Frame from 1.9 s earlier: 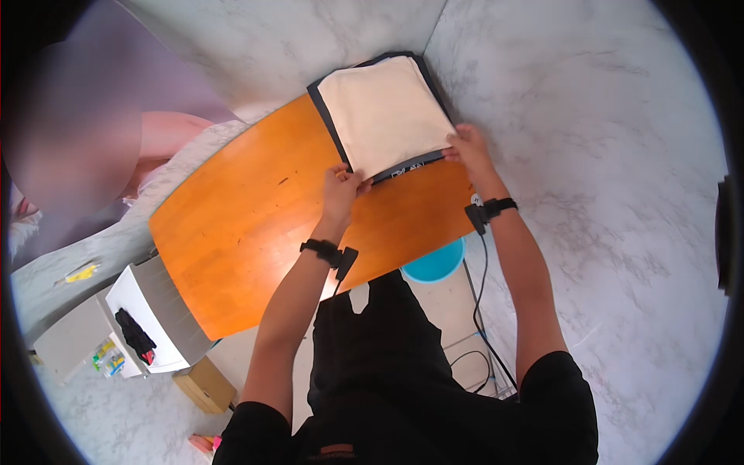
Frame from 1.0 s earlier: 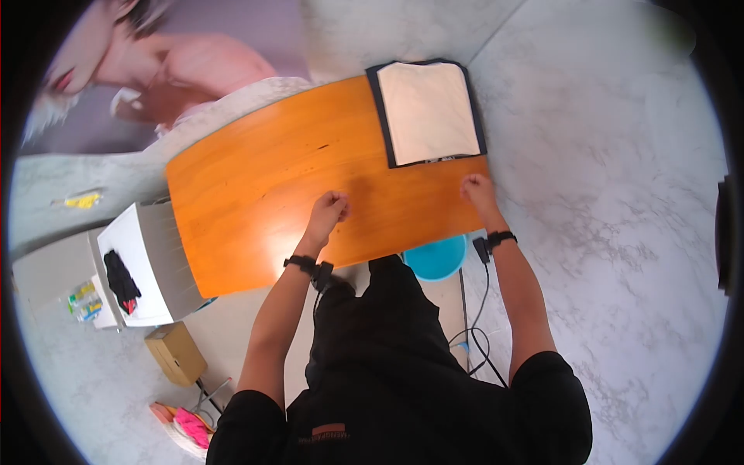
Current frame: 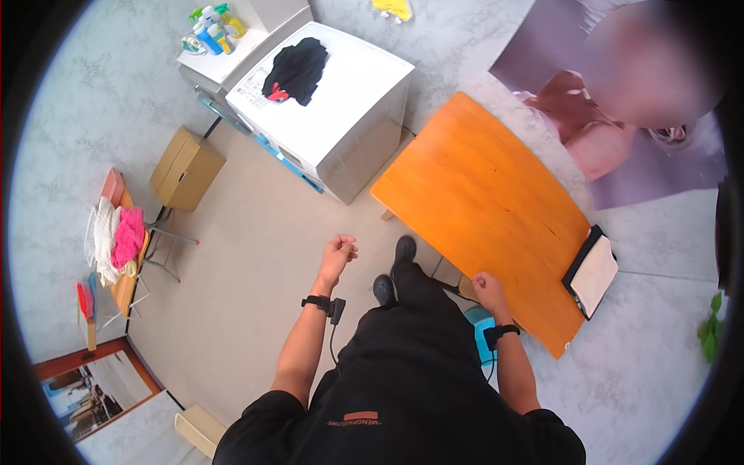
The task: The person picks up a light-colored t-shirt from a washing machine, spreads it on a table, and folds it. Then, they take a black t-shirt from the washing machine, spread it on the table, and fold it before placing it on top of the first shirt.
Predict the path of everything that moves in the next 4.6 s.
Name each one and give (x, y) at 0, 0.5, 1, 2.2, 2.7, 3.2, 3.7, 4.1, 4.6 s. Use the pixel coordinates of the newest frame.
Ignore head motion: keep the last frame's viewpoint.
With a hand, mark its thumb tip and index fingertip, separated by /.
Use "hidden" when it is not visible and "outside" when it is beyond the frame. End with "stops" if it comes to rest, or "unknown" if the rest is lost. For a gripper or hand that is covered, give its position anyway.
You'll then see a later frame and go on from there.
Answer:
black printed t-shirt: (295, 71) (295, 71) (295, 71) outside (409, 36) (526, 132) (502, 203) (485, 213) (461, 225)
left hand: (350, 244)/(354, 240) (315, 179)/(320, 177) (291, 102)/(296, 93) outside outside (470, 18)/(478, 19) (441, 169)/(438, 162) (400, 177)/(404, 176) (382, 206)/(382, 192)
right hand: (475, 282)/(475, 281) (447, 225)/(447, 226) (450, 211)/(450, 212) (314, 59)/(335, 44) (523, 110)/(527, 99) (638, 212)/(639, 206) (556, 274)/(554, 269) (530, 291)/(528, 284) (508, 307)/(504, 297)

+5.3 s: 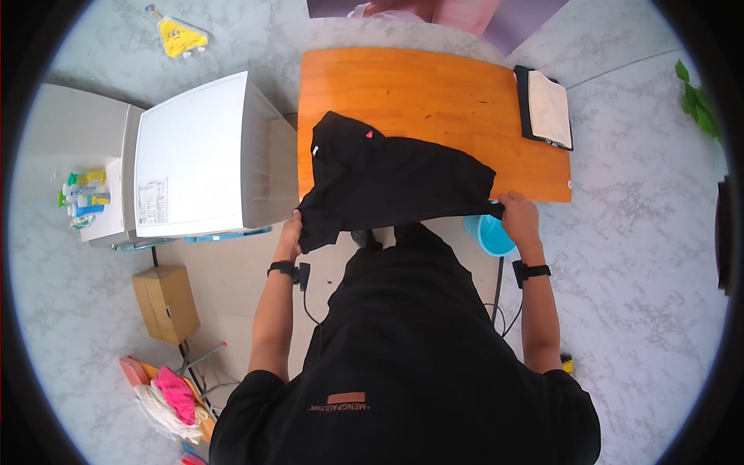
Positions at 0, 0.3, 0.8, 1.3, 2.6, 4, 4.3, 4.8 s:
black printed t-shirt: (395, 181) (430, 154) (473, 86) (513, 44) (412, 125) (403, 111) (406, 123) (406, 125)
left hand: (295, 209)/(307, 213) (276, 114)/(294, 119) (293, 15)/(310, 19) outside (328, 78)/(317, 82) (370, 47)/(371, 45) (362, 47)/(359, 47) (354, 63)/(348, 69)
right hand: (509, 209)/(502, 203) (561, 144)/(558, 139) (596, 87)/(593, 81) (614, 74)/(610, 67) (491, 88)/(493, 79) (394, 62)/(391, 62) (393, 65)/(395, 65) (395, 67)/(399, 69)

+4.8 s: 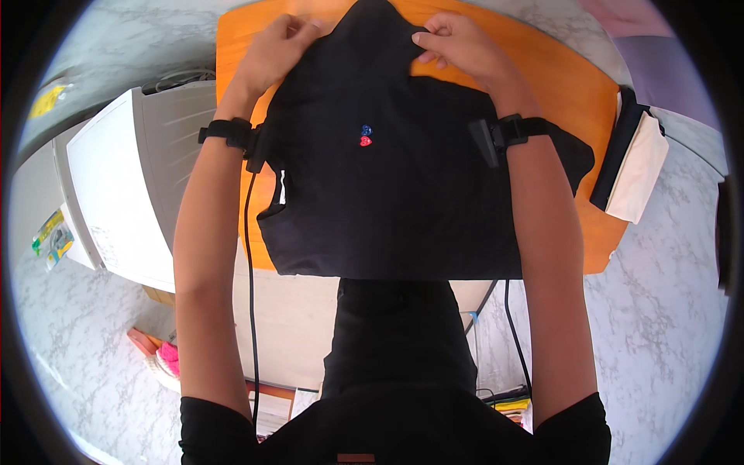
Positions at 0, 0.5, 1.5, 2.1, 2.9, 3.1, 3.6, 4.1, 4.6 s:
black printed t-shirt: (413, 178) (414, 174) (438, 175) (429, 155) (431, 136) (425, 141) (415, 154) stops
left hand: (318, 26)/(311, 35) (293, 48)/(284, 46) (305, 77)/(298, 44) (327, 138)/(319, 103) (278, 222)/(266, 221) (276, 205)/(272, 208) (326, 266)/(305, 247) (333, 281)/(328, 268) (333, 286)/(321, 275)
right hand: (415, 37)/(423, 41) (470, 57)/(472, 54) (590, 125)/(592, 122) (531, 199)/(553, 159) (422, 276)/(419, 271) (371, 291)/(362, 285) (379, 271)/(370, 261) (385, 267)/(378, 259) (381, 277)/(375, 272)

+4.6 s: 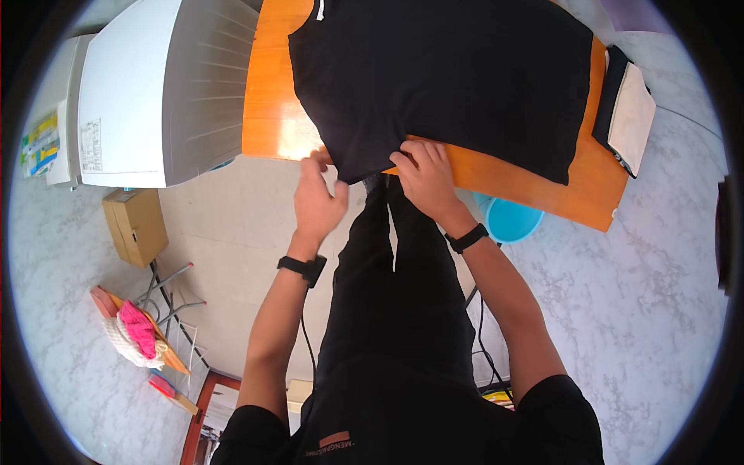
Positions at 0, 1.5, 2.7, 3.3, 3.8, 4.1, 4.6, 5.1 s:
black printed t-shirt: (439, 64) (445, 63) (446, 63) (444, 62) (449, 79) (443, 85) stops
left hand: (341, 177)/(329, 163) (334, 151)/(318, 157) (328, 170)/(342, 168) (310, 114)/(288, 119) (292, 100)/(276, 88) outside outside outside
right hand: (400, 166)/(395, 156) (555, 180)/(558, 183) (560, 186)/(558, 176) (558, 178)/(563, 171) (575, 179)/(581, 176) (590, 77)/(593, 77) (583, 67)/(583, 68) (591, 76)/(594, 65)

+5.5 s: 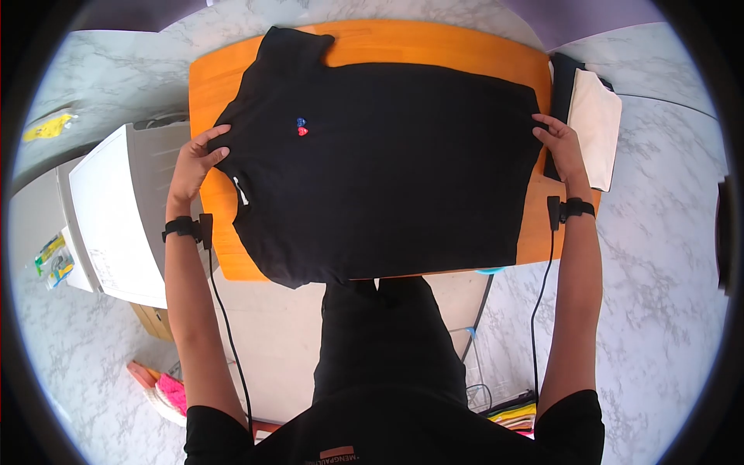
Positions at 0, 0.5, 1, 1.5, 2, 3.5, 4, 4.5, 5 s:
black printed t-shirt: (381, 169) (382, 174) (378, 171) (381, 174) (382, 174) (387, 149) (389, 166) (394, 175) (394, 175)
left hand: (226, 150)/(230, 128) (223, 142)/(224, 124) (211, 137)/(211, 124) (208, 141)/(206, 128) (205, 144)/(204, 131) (256, 240)/(254, 229) (275, 247)/(261, 230) (274, 121)/(279, 96) (293, 125)/(300, 64)
right hand: (534, 130)/(532, 117) (542, 138)/(539, 126) (555, 140)/(554, 130) (558, 144)/(558, 134) (560, 149)/(560, 139) (518, 231)/(520, 221) (510, 244)/(519, 226) (507, 168)/(514, 148) (510, 151)/(517, 106)

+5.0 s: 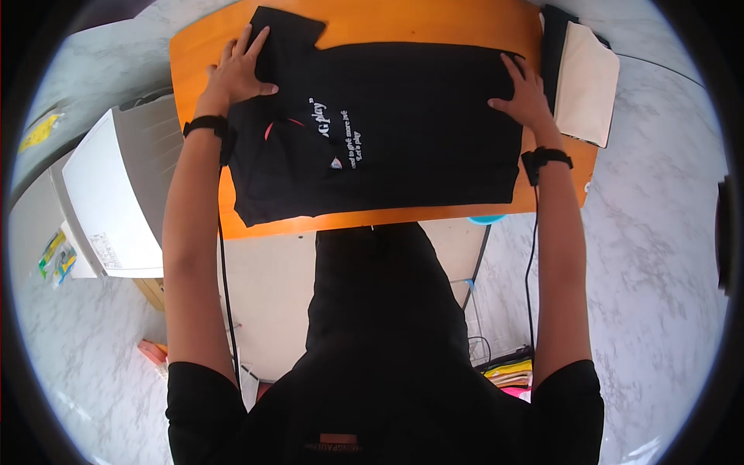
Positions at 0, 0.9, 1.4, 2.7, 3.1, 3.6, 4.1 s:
black printed t-shirt: (378, 126) (379, 128) (375, 129) (354, 129) (360, 129) (366, 125) (376, 134)
left hand: (270, 85)/(271, 26) (267, 162)/(261, 160) (261, 167)/(256, 154) (250, 206)/(251, 206) (250, 207)/(254, 207) (250, 207)/(247, 203) (282, 203)/(286, 186)
right hand: (497, 100)/(503, 54) (506, 179)/(508, 165) (474, 164)/(475, 155) (304, 135)/(298, 112) (292, 143)/(292, 136) (308, 183)/(301, 175) (450, 184)/(447, 170)

